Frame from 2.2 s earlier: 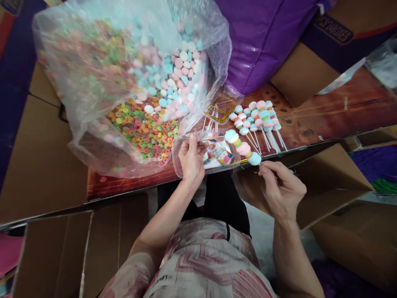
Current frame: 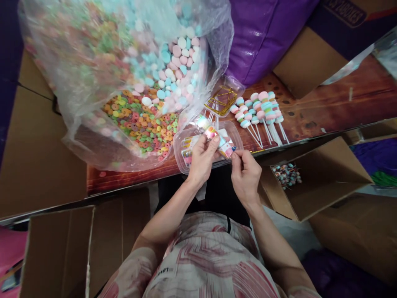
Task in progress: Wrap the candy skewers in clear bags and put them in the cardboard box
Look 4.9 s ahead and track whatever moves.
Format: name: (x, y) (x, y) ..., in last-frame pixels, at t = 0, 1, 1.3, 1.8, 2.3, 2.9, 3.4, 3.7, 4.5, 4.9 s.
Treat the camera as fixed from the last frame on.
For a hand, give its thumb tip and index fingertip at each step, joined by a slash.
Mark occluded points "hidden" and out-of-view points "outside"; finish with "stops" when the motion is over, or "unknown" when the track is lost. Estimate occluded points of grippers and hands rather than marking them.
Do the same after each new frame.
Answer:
pastel candy skewer: (212, 134) (184, 116) (184, 112) (190, 110) (194, 113) (209, 117) (223, 125) (229, 129) (231, 121) (265, 139)
small clear printed bag: (212, 134) (186, 117) (185, 112) (191, 109) (195, 112) (210, 117) (222, 124) (227, 128) (230, 119) (265, 137)
gold twist tie: hidden hidden hidden hidden (216, 106) (201, 137) (214, 148) (219, 149) (226, 144) (254, 150)
left hand: (222, 132)/(218, 137) (205, 134)/(211, 133) (194, 127)/(190, 140) (193, 126)/(190, 135) (196, 128)/(194, 138) (208, 138)/(201, 141) (219, 144)/(213, 147) (223, 141)/(218, 147) (230, 141)/(223, 148) (228, 137)/(245, 161)
right hand: (235, 154)/(231, 160) (203, 132)/(207, 153) (221, 106)/(218, 111) (219, 101)/(218, 102) (222, 102)/(215, 102) (204, 139)/(210, 144) (218, 146)/(222, 150) (221, 146)/(224, 151) (229, 147)/(222, 148) (259, 150)/(253, 153)

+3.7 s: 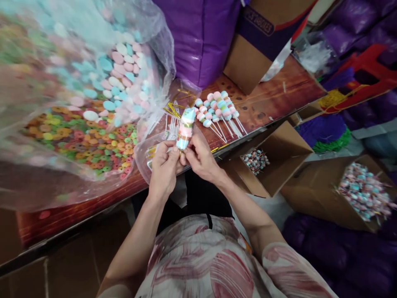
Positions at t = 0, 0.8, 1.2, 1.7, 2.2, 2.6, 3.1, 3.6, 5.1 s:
pastel candy skewer: (185, 130) (185, 122) (214, 135) (222, 140) hidden hidden hidden hidden hidden
small clear printed bag: (185, 129) (185, 120) (215, 133) (222, 138) hidden hidden hidden hidden hidden
small clear printed bag: hidden hidden hidden hidden (189, 148) (181, 144) (186, 141) (189, 144) (177, 137)
gold twist tie: (182, 151) (188, 145) (209, 146) (225, 160) hidden hidden hidden hidden hidden
left hand: (183, 143)/(181, 150) (190, 141)/(185, 149) (178, 139)/(205, 158) (230, 159)/(232, 170) (178, 148)/(177, 139) (173, 142)/(172, 140) (188, 140)/(183, 139) (184, 133)/(183, 144) (163, 124)/(164, 138)
right hand: (184, 148)/(188, 152) (190, 148)/(186, 149) (214, 145)/(209, 149) (221, 173)/(220, 180) (200, 151)/(197, 148) (193, 138)/(192, 140) (187, 141)/(195, 147) (197, 137)/(206, 154) (212, 132)/(214, 133)

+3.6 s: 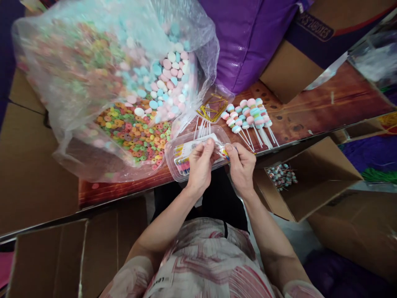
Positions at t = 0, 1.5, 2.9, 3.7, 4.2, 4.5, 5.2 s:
pastel candy skewer: (231, 122) (231, 122) (221, 150) (210, 147) (211, 147) (212, 149) (203, 134)
small clear printed bag: (218, 149) (206, 140) (201, 141) (205, 144) (206, 143) (207, 145) (203, 133)
left hand: (217, 138)/(212, 148) (196, 127)/(194, 140) (195, 127)/(192, 138) (204, 130)/(204, 139) (204, 130)/(205, 140) (202, 130)/(206, 139) (218, 142)/(216, 148)
right hand: (228, 143)/(233, 161) (239, 139)/(240, 141) (242, 160)/(240, 165) (227, 163)/(226, 170) (226, 164)/(225, 171) (228, 165)/(227, 173) (216, 152)/(215, 159)

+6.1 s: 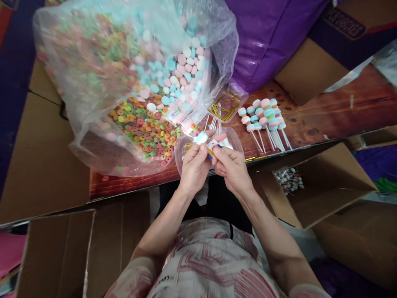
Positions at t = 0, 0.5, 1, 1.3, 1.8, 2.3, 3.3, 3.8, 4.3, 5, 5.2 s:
pastel candy skewer: (191, 128) (190, 124) (193, 122) (194, 122) (194, 122) (197, 124) (213, 126) (221, 128) (215, 124) (215, 161) (233, 152)
small clear printed bag: (191, 128) (190, 123) (193, 120) (193, 121) (194, 121) (197, 122) (213, 125) (221, 128) (215, 123) (215, 161) (233, 152)
gold twist tie: hidden hidden hidden hidden (215, 108) (214, 116) (203, 145) (213, 151) (216, 151) (245, 158) (245, 160)
left hand: (212, 144)/(215, 150) (200, 137)/(193, 151) (199, 134)/(196, 147) (199, 134)/(197, 147) (200, 133)/(196, 147) (200, 137)/(193, 141) (205, 139)/(204, 151) (215, 141)/(211, 151) (216, 144)/(211, 152) (212, 134)/(226, 155) (225, 148)/(229, 165)
right hand: (213, 144)/(214, 164) (217, 109)/(217, 110) unknown

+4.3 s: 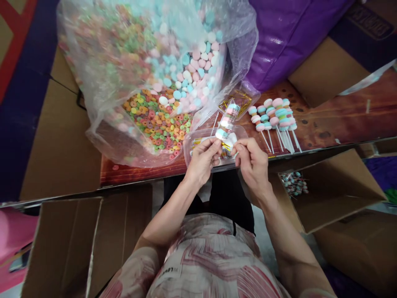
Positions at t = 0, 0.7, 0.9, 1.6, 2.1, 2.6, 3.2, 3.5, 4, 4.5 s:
pastel candy skewer: (227, 121) (225, 158) (244, 149) (324, 184) hidden hidden hidden hidden hidden hidden
pastel candy skewer: (256, 118) (256, 118) (256, 118) (256, 118) (256, 118) (256, 118) (256, 118) (256, 118) (256, 118) (268, 147)
small clear printed bag: (228, 120) (225, 158) (244, 149) (324, 184) hidden hidden hidden hidden hidden hidden
small clear printed bag: hidden hidden hidden (226, 151) (224, 150) (234, 144) (234, 151) (236, 149) (228, 140) (224, 136)
gold twist tie: (227, 147) (257, 156) (258, 157) hidden hidden hidden hidden hidden hidden hidden
left hand: (228, 140)/(222, 148) (227, 129)/(239, 151) (239, 144)/(241, 162) (219, 153)/(223, 147) (218, 135)/(219, 139) (235, 136)/(226, 141) (232, 136)/(222, 142) (231, 134)/(224, 141) (218, 125)/(213, 138) (213, 122)/(210, 135)
right hand: (235, 146)/(231, 150) (249, 150)/(245, 156) (254, 153)/(249, 158) (303, 175)/(292, 173) (240, 158)/(238, 155) (238, 152)/(239, 156) (256, 151)/(248, 169) (260, 145)/(253, 167) (263, 137)/(260, 138) (286, 166)/(281, 166)

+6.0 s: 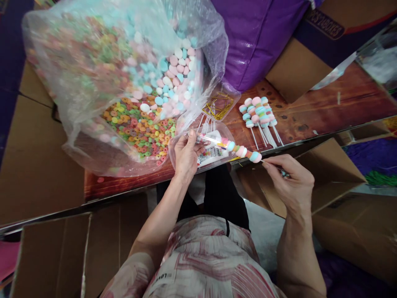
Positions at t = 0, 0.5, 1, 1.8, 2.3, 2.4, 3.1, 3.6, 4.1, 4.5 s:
pastel candy skewer: (241, 151) (227, 150) (215, 141) (178, 120) (191, 121) (189, 120) (209, 125) (220, 126) (219, 129) (227, 131)
small clear printed bag: (213, 142) (220, 146) (215, 141) (178, 118) (193, 121) (191, 119) (211, 124) (222, 125) (219, 128) (228, 131)
gold twist tie: hidden hidden hidden hidden (212, 104) (215, 100) (203, 145) (208, 142) (215, 152) (220, 151)
left hand: (196, 125)/(194, 137) (210, 134)/(206, 140) (219, 136)/(216, 140) (189, 128)/(190, 142) (200, 135)/(195, 142) (198, 134)/(192, 141) (208, 142)/(201, 144) (212, 143)/(209, 150) (220, 146)/(214, 151) (221, 150)/(219, 148)
right hand: (265, 162)/(261, 163) (248, 161)/(245, 164) (238, 156)/(236, 151) (213, 121)/(210, 127) (219, 104)/(214, 106) (224, 102)/(217, 103) (209, 151)/(209, 155) (214, 145)/(216, 150) (217, 149)/(219, 154) (220, 149)/(223, 155)

